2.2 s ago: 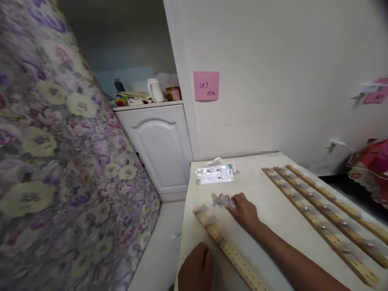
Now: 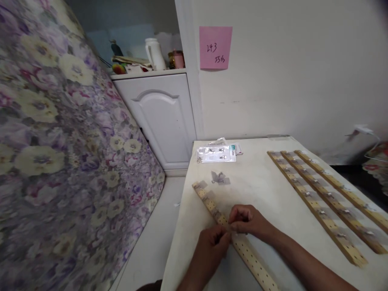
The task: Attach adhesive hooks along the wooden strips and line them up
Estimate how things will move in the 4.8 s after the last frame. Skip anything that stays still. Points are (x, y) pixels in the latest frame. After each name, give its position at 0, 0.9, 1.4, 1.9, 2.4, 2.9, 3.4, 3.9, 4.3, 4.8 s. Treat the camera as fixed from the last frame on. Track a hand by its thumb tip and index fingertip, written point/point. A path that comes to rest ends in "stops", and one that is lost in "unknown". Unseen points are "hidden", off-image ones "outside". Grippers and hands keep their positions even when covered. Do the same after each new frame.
clear adhesive hook: (230, 230) (237, 242) (233, 224) (231, 227) (230, 225) (230, 226) (230, 228) stops
left hand: (231, 233)/(228, 248) (232, 230)/(227, 245) (218, 232)/(219, 236) (224, 240)/(224, 239) (222, 237)/(227, 231) (220, 241)/(227, 230) (224, 237)/(227, 240) (223, 231)/(225, 246) (223, 230)/(223, 247) (223, 233)/(226, 244)
right hand: (231, 226)/(234, 225) (235, 239)/(236, 236) (236, 218)/(233, 211) (235, 222)/(235, 218) (236, 221)/(234, 217) (235, 221)/(234, 218) (235, 221)/(234, 218) (234, 221)/(235, 219) (234, 220)/(234, 220) (232, 225)/(233, 219)

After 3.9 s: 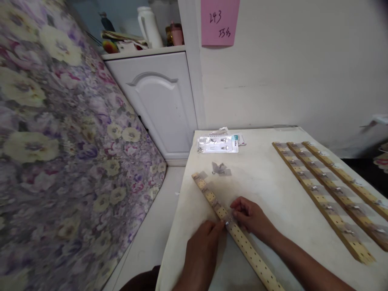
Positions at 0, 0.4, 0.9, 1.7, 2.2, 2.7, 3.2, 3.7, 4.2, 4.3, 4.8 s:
clear adhesive hook: (227, 171) (227, 171) (227, 171) (227, 171) (227, 171) (226, 173) (238, 190) (251, 210) (251, 241) (250, 239) (247, 240)
left hand: (221, 224)/(223, 238) (221, 223)/(221, 239) (221, 226)/(224, 236) (216, 228)/(222, 220) (215, 226)/(221, 227) (214, 227)/(221, 228) (213, 226)/(219, 227) (217, 230)/(223, 231) (235, 260)/(239, 259) (237, 260)/(242, 257) (234, 259)/(242, 246)
right hand: (233, 213)/(234, 211) (233, 213)/(234, 212) (231, 217)/(232, 211) (236, 205)/(234, 202) (229, 177)/(230, 168) (232, 176)/(233, 176) (246, 184)/(246, 184) (259, 205)/(259, 203) (252, 234)/(250, 229) stops

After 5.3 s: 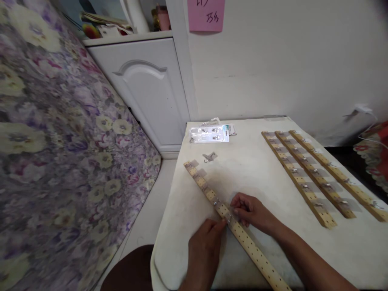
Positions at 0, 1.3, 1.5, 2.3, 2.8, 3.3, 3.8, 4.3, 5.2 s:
clear adhesive hook: (207, 157) (207, 157) (207, 157) (207, 157) (207, 157) (215, 158) (225, 177) (228, 197) (240, 226)
left hand: (219, 232)/(227, 221) (222, 230)/(228, 224) (221, 230)/(227, 224) (219, 228)/(225, 222) (217, 227)/(222, 225) (216, 227)/(222, 226) (217, 226)/(222, 223) (237, 206)/(236, 205) (245, 228)/(244, 243)
right hand: (235, 211)/(234, 210) (233, 217)/(233, 209) (233, 218)/(233, 209) (236, 202)/(235, 200) (216, 162)/(216, 160) (220, 158)/(221, 160) (236, 181)/(236, 182) (240, 206)/(239, 202) (257, 232)/(257, 226)

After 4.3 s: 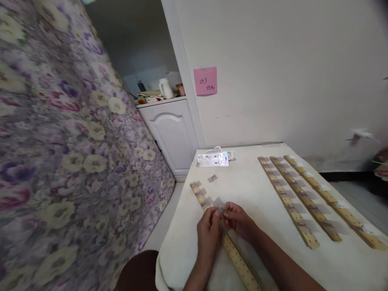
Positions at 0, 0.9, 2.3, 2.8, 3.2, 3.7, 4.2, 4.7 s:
clear adhesive hook: (222, 212) (233, 240) (236, 246) stops
left hand: (219, 212)/(222, 213) (226, 231)/(226, 245) (229, 257)/(229, 253) (228, 255)/(230, 254) (229, 255)/(230, 253) (228, 255)/(229, 255) (227, 256)/(229, 255) (227, 277)/(234, 258)
right hand: (224, 214)/(226, 213) (237, 237)/(239, 234) (240, 248)/(237, 241) stops

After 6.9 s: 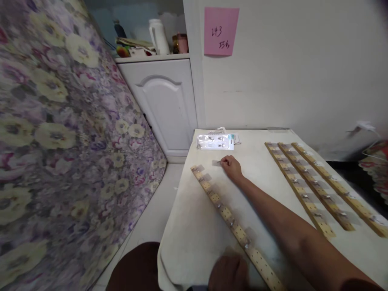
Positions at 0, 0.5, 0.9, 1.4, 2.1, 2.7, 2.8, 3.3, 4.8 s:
clear adhesive hook: (217, 162) (272, 212) (305, 255) (312, 281) (293, 290) (282, 282) (282, 282) (281, 280) (275, 274)
left hand: (240, 269)/(246, 265) (239, 274)/(248, 266) outside/(282, 276) (302, 281)/(286, 260) outside/(271, 285) outside outside outside/(277, 289) outside/(269, 276)
right hand: (223, 162)/(222, 163) (275, 209)/(275, 213) (297, 242)/(296, 247) (298, 264)/(297, 263) (285, 269)/(279, 270) (277, 260)/(275, 261) stops

